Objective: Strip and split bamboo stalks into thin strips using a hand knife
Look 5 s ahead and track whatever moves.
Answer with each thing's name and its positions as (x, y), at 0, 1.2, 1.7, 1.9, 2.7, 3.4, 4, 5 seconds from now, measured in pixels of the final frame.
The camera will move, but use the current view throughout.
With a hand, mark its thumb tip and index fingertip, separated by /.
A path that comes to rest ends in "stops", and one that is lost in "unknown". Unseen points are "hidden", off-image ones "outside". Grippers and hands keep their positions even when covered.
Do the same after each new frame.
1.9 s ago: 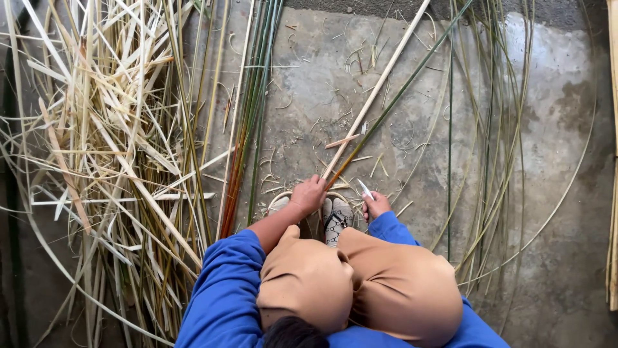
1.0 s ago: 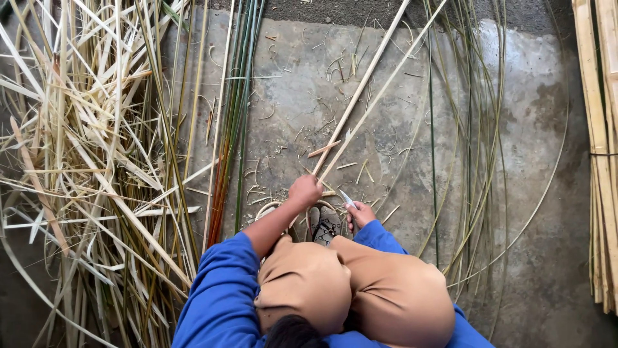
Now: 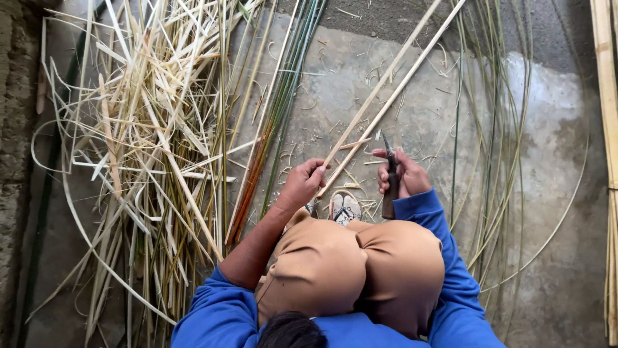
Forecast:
knife with wooden handle: (390, 166) (454, 133) (398, 121) (388, 139) (379, 75) (386, 98) (353, 142) (367, 154)
long green-backed bamboo strip: (382, 81) (421, 108) (397, 96) (398, 79) (375, 70) (369, 82) (360, 87) (323, 99)
left hand: (322, 169)/(330, 168) (375, 147)/(379, 149) (371, 143)/(374, 135) (360, 130)/(360, 131) (371, 61)/(382, 63) (367, 65)/(378, 64) (359, 63)/(367, 61) (323, 97)/(322, 101)
right hand: (401, 148)/(376, 151) (454, 128)/(444, 131) (382, 121)/(390, 130) (372, 124)/(379, 128) (379, 70)/(375, 90) (367, 92)/(377, 108) (351, 139)/(365, 147) (356, 162)/(362, 165)

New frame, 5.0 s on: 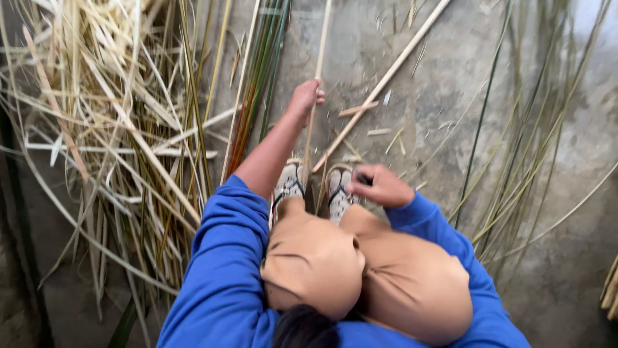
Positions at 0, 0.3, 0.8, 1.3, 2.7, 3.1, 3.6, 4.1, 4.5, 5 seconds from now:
knife with wooden handle: (362, 178) (370, 163) (341, 167) (324, 171) (391, 92) (399, 90) (368, 104) (335, 145) (341, 139) (369, 114)
long green-backed bamboo strip: (318, 82) (305, 82) (301, 95) (335, 96) (346, 118) (340, 132) (322, 145) (349, 91) (354, 92) (350, 110)
left hand: (318, 81)/(317, 82) (307, 137)/(294, 125) (287, 176)/(295, 168) (291, 179)/(302, 176) (228, 241)/(235, 239) (206, 281)/(213, 285) (196, 297)/(202, 297) (302, 152)/(312, 149) (301, 164)/(307, 174) (271, 200)/(276, 212)
right hand: (349, 187)/(356, 190) (355, 161)/(360, 162) (341, 166)/(337, 178) (323, 158)/(313, 146) (391, 82)/(384, 76) (398, 77)/(387, 71) (365, 94)/(354, 89) (330, 133)/(329, 129) (337, 127)/(335, 126) (364, 98)/(365, 102)

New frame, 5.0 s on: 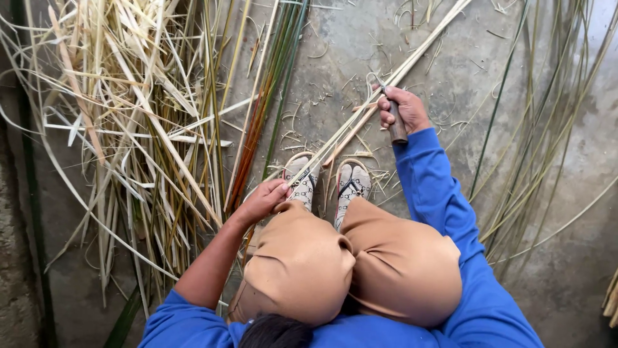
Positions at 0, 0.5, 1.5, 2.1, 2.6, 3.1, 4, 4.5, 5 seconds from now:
knife with wooden handle: (391, 104) (412, 87) (411, 85) (379, 107) (387, 101) (451, 43) outside (507, 98) (465, 144)
long green-backed bamboo strip: (372, 99) (362, 113) (340, 134) (383, 70) (386, 65) (400, 68) (364, 43) (328, 53) (303, 60)
long thin curling bamboo shaving: hidden hidden hidden hidden hidden hidden (446, 27) (424, 45) (410, 45)
left hand: (286, 187)/(291, 199) (254, 215)/(257, 228) (210, 273)/(216, 281) (342, 116)/(350, 109) (353, 108)/(358, 113) (350, 123)/(354, 131) (313, 120)/(319, 123) (341, 10)/(337, 7) (279, 154)/(267, 149)
right hand: (387, 87)/(388, 91) (410, 68)/(407, 67) (407, 66)/(397, 59) (377, 89)/(370, 83) (383, 83)/(378, 80) (451, 21)/(436, 14) outside (519, 78)/(506, 62) (472, 128)/(466, 114)

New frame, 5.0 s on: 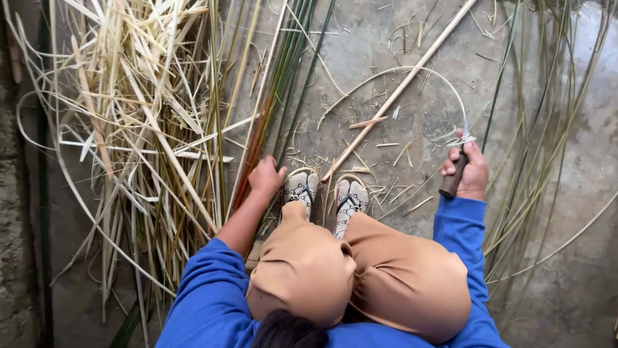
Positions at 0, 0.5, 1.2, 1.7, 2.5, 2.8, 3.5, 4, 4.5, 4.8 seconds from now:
knife with wooden handle: (462, 158) (425, 159) (386, 176) (386, 204) (439, 234) (470, 235) (435, 227) (444, 208) (439, 202) (432, 208)
long green-backed bamboo strip: (307, 82) (296, 61) hidden hidden hidden hidden hidden hidden hidden hidden
long green-backed bamboo strip: (399, 90) (399, 90) (399, 90) (399, 90) (399, 90) (399, 90) (399, 90) (439, 70) (449, 60) (456, 57)
long thin curling bamboo shaving: (406, 68) (394, 69) (393, 82) (396, 98) (375, 127) (356, 149) hidden hidden hidden hidden
left hand: (284, 170)/(273, 165) (282, 136)/(275, 136) (369, 159)/(405, 152) (384, 188)/(394, 185) (367, 192)/(372, 212) (293, 146)/(293, 157) (197, 103)/(182, 98) (345, 181)/(337, 170) (339, 180)/(333, 171) (352, 175)/(346, 170)
right hand: (468, 143)/(461, 130) (432, 144)/(426, 136) (390, 182)/(380, 173) (378, 212)/(378, 204) (433, 244)/(428, 218) (457, 245)/(460, 218) (432, 236)/(431, 215) (454, 204)/(440, 196) (446, 195)/(435, 192) (436, 198)/(428, 195)

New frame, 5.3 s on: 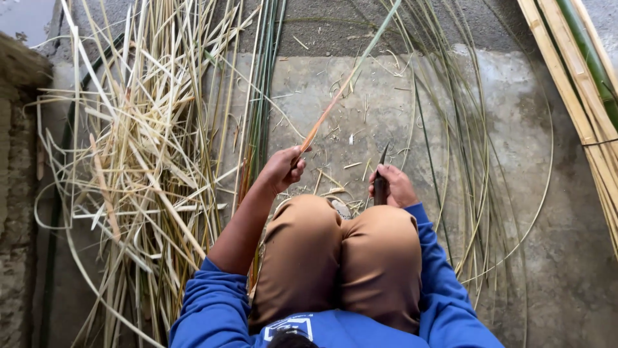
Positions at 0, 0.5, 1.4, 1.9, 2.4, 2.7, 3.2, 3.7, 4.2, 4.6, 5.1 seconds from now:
knife with wooden handle: (380, 178) (352, 143) (332, 139) (330, 115) (335, 123) (326, 174) (340, 98) (333, 99) (332, 103) (326, 113) (302, 146)
long green-backed bamboo strip: (350, 79) (336, 99) (332, 66) (312, 82) (300, 79) (306, 76) (310, 75) (305, 73) (306, 76) (307, 82) (304, 81)
left hand: (297, 147)/(307, 146) (291, 166)/(300, 167) (292, 159)/(302, 155) (279, 172)/(292, 169) (271, 195)/(266, 179) (274, 187)/(284, 186) (277, 182)/(287, 177) (275, 183)/(284, 173) (275, 184)/(284, 175) (276, 186)/(283, 178) (282, 172)/(290, 168)
right hand: (381, 163)/(377, 169) (346, 123)/(346, 128) (338, 112)/(326, 126) (330, 114)/(329, 124) (335, 118)/(334, 123) (327, 162)/(323, 165) (339, 101)/(344, 108) (335, 101)/(341, 109) (335, 106)/(341, 113) (328, 123)/(334, 130) (306, 150)/(316, 157)

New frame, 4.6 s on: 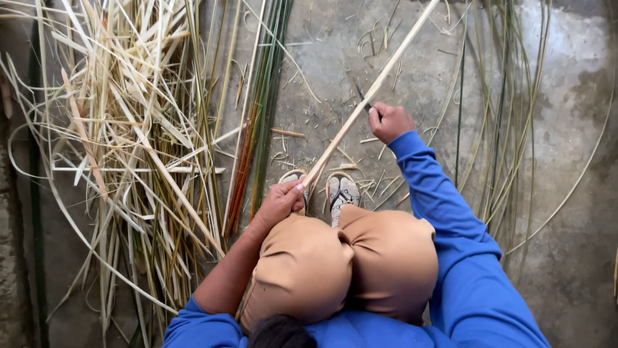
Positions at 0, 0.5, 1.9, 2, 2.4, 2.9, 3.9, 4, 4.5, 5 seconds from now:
knife with wooden handle: (368, 106) (336, 147) (366, 122) (367, 126) (363, 159) (393, 172) (370, 149) (361, 137) (330, 142) (334, 145)
long green-backed bamboo strip: (371, 94) (368, 86) (382, 74) (384, 75) (380, 85) (364, 87) (332, 99) (331, 98) (329, 78) (322, 87)
short pale bamboo sliver: hidden (354, 114) (368, 109) (369, 110) (367, 118) (354, 111) (369, 138) (360, 122) (169, 90) (169, 90)
left hand: (300, 189)/(309, 179) (310, 174)/(319, 169) (386, 52)/(392, 69) (388, 53)/(393, 71) (383, 60)/(390, 77) (365, 59)/(375, 75) (318, 126)/(322, 128) (314, 135)/(319, 136) (305, 140)/(308, 141) (299, 151)/(303, 146)
right hand: (368, 119)/(373, 127) (341, 153)/(351, 162) (370, 123)/(370, 144) (371, 129)/(369, 148) (367, 165)/(368, 175) (377, 193)/(371, 188) (358, 156)/(362, 156) (347, 146)/(351, 145) (331, 133)/(323, 140) (329, 130)/(321, 123)

